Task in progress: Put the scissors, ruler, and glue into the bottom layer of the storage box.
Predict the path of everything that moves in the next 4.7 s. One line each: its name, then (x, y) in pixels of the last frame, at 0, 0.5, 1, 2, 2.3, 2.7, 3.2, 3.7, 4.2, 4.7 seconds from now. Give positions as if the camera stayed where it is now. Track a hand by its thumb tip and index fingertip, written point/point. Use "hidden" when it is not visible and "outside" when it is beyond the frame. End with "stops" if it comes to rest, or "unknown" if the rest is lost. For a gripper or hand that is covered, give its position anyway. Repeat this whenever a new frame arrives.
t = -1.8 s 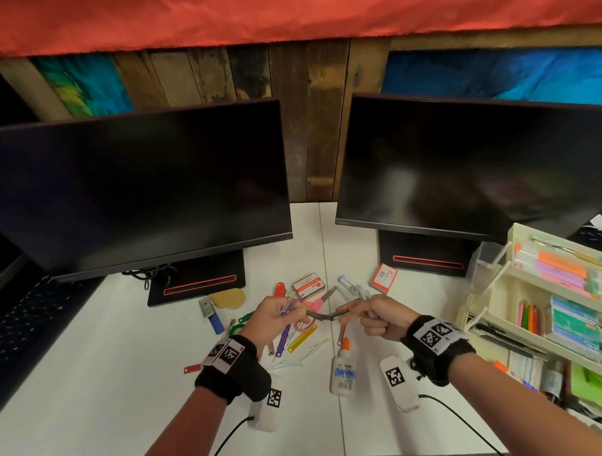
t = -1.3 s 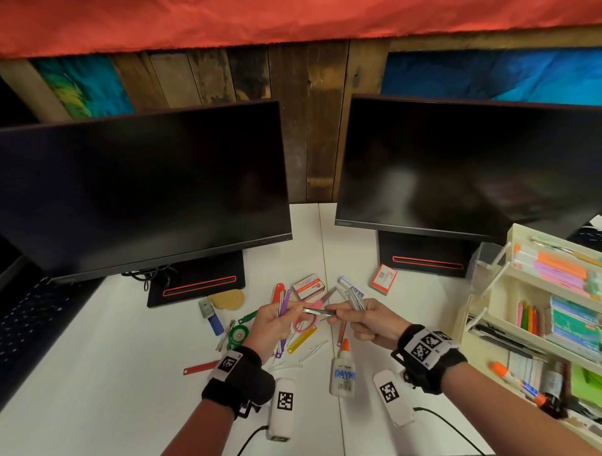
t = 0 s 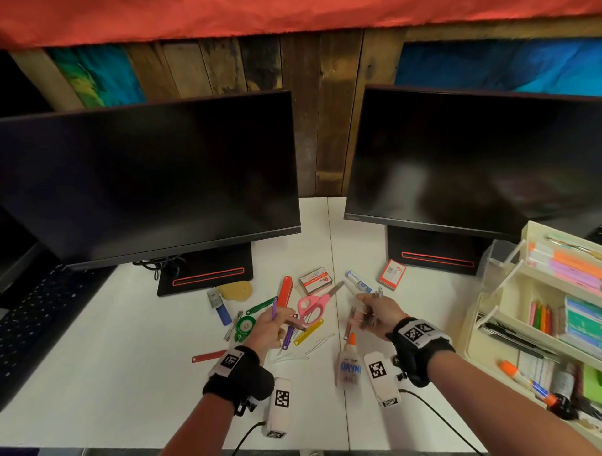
pink-handled scissors: (317, 302) (317, 302) (312, 301) (345, 311) (349, 301) stops
yellow paper fastener strip: (309, 332) (309, 332) (309, 332) (309, 332) (309, 332) (309, 332) (320, 335) (308, 317) hidden hidden
purple paper fastener strip: (288, 337) (288, 337) (288, 337) (288, 337) (288, 337) (288, 337) (279, 313) (279, 330) (284, 333) (291, 335)
bunch of metal fastener prongs: (376, 295) hidden hidden hidden hidden hidden hidden (304, 298) (303, 318) (314, 301)
left hand: (286, 314)/(296, 315) (300, 323)/(308, 311) (318, 337)/(312, 320) (274, 314)/(275, 322) (281, 315)/(280, 315) (291, 330)/(280, 319) (286, 318)/(280, 314) (281, 334)/(280, 320) (295, 347)/(285, 327) (284, 339)/(284, 334)
right hand: (363, 301)/(357, 300) (351, 304)/(355, 314) (323, 289)/(326, 293) (351, 306)/(347, 297) (320, 337)/(307, 324) (322, 332)/(317, 316) (320, 330)/(322, 326) (313, 308)/(314, 313) (310, 329)/(301, 317) (322, 312)/(315, 308)

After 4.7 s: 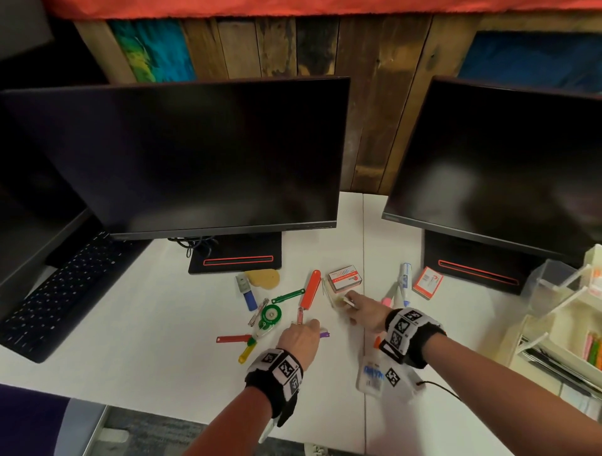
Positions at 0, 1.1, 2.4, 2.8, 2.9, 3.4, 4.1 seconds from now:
purple paper fastener strip: (324, 334) (271, 283) hidden (264, 281) (261, 289) (279, 307) (301, 331)
green paper fastener strip: (288, 296) (288, 296) hidden (272, 285) (269, 294) hidden hidden
bunch of metal fastener prongs: (342, 299) (330, 300) (345, 318) (326, 310) (322, 312) (301, 311) (345, 318)
left hand: (308, 333)/(308, 327) (276, 295)/(280, 296) (290, 292)/(291, 287) (268, 285)/(270, 284) (265, 293)/(268, 296) (280, 332)/(273, 320) (287, 341)/(285, 333)
right hand: (349, 311)/(342, 307) (332, 302)/(337, 302) (339, 315)/(333, 318) (306, 300)/(314, 316) (305, 301)/(310, 321) (291, 317)/(305, 310) (336, 311)/(338, 321)

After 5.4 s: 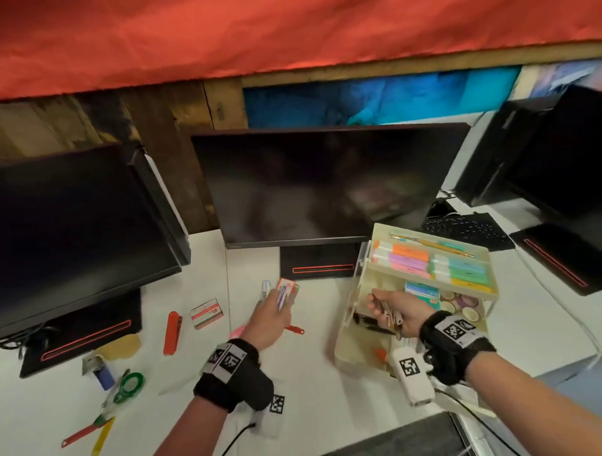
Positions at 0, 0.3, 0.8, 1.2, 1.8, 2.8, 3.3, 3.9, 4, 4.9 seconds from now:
purple paper fastener strip: (281, 297) (340, 289) (339, 279) (341, 276) (348, 285) hidden hidden hidden (372, 282) (372, 281)
bunch of metal fastener prongs: (391, 317) (379, 298) (379, 291) (374, 287) (373, 296) hidden hidden hidden hidden hidden
left hand: (288, 303)/(287, 301) (352, 293)/(349, 301) (352, 286)/(353, 292) (353, 284)/(353, 288) (358, 292)/(358, 296) (371, 296)/(368, 294) (378, 284)/(370, 289) (371, 280)/(366, 280) (370, 280)/(366, 281) (364, 290)/(371, 284)
right hand: (374, 292)/(371, 299) (368, 288)/(366, 290) (370, 282)/(366, 289) (373, 279)/(369, 287) (375, 292)/(367, 287) (388, 277)/(377, 275) (389, 264)/(377, 269) (386, 264)/(376, 269) (385, 266)/(378, 269) (382, 268)/(371, 272)

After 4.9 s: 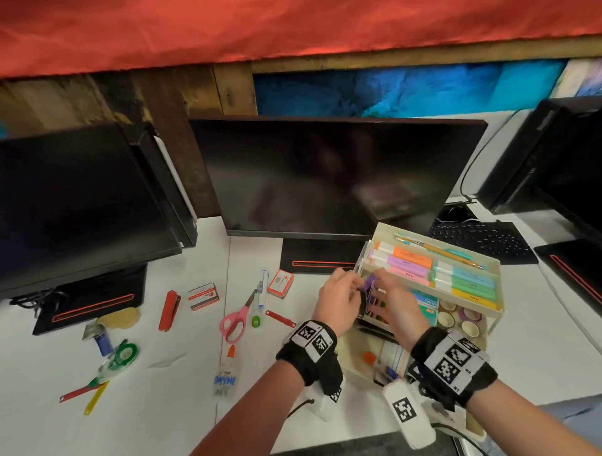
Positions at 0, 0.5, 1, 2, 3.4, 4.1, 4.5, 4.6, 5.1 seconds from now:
green correction tape dispenser: (120, 358) (120, 358) (120, 358) (145, 348) (158, 349) stops
red paper fastener strip: (280, 319) (269, 316) (270, 324) hidden (204, 311) hidden hidden hidden hidden
red paper fastener strip: (77, 392) (77, 392) (77, 392) (90, 387) hidden hidden hidden hidden hidden
yellow paper fastener strip: (96, 398) (96, 398) (96, 398) (102, 381) hidden (365, 285) hidden hidden hidden
left hand: (356, 291)/(365, 286) (195, 346)/(198, 342) (164, 366)/(162, 356) (99, 392)/(82, 382) (147, 336)/(151, 334) (363, 294)/(366, 300) (364, 285)/(363, 291) (363, 283)/(363, 288) (360, 290)/(363, 283)
right hand: (376, 270)/(366, 273) (275, 318)/(282, 311) (270, 326)/(277, 336) (126, 367)/(120, 351) (199, 315)/(191, 326) (381, 291)/(373, 292) (380, 287)/(369, 281) (380, 287)/(369, 279) (378, 279)/(375, 269)

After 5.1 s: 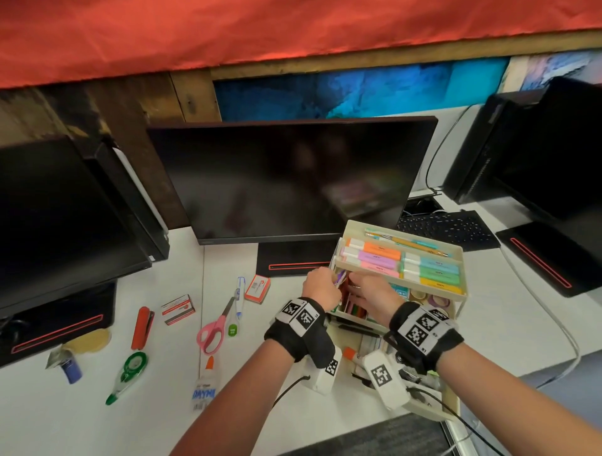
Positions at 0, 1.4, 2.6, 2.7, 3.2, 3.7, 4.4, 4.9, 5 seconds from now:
left hand: (333, 288)/(336, 280) (340, 294)/(336, 271) (325, 298)/(329, 295) (327, 297)/(330, 295) (334, 304)/(329, 299) (335, 293)/(330, 286) (338, 292)/(337, 279) (332, 286)/(329, 276) (319, 287)/(320, 280)
right hand: (349, 275)/(345, 266) (345, 285)/(337, 275) (348, 307)/(337, 293) (346, 307)/(336, 292) (340, 297)/(334, 278) (340, 301)/(336, 276) (341, 304)/(340, 276) (340, 297)/(336, 276) (339, 293)/(333, 281)

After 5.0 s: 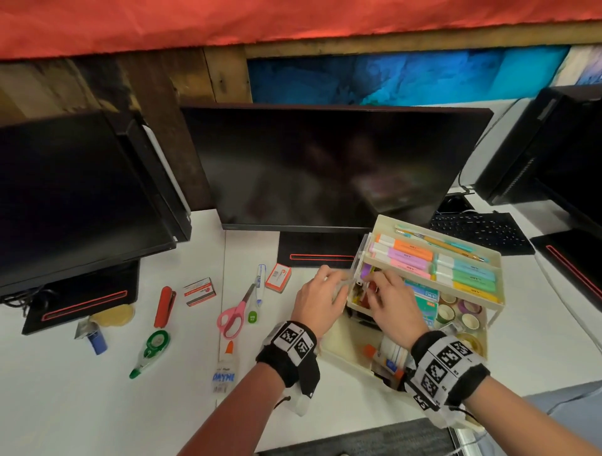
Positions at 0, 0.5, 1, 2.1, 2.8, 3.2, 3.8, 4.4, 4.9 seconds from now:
white glue bottle with orange cap: (225, 371) (225, 371) (222, 349) (227, 343) stops
red stapler: (165, 307) (165, 307) (165, 307) (165, 307) (160, 310) (77, 324) (121, 300) (332, 312) (307, 312)
small blue and silver stapler: (93, 337) (93, 337) (93, 337) (93, 337) (93, 337) (109, 330) (136, 317) (359, 341) (348, 331)
orange staple box: (278, 277) (278, 277) (278, 277) (279, 330) (226, 315) (223, 313) (219, 311) stops
left hand: (348, 283)/(348, 276) (192, 331)/(196, 332) (147, 350)/(151, 351) (202, 295)/(202, 271) (149, 319)/(145, 305) (88, 316)/(72, 337) (123, 298)/(109, 310) (345, 323)/(332, 324) (326, 315)/(311, 325)
right hand: (367, 291)/(362, 278) (270, 379)/(262, 369) (225, 366)/(205, 347) (265, 336)/(270, 319) (208, 327)/(214, 312) (193, 325)/(209, 299) (246, 336)/(242, 315) (366, 344)/(356, 349) (351, 338)/(357, 342)

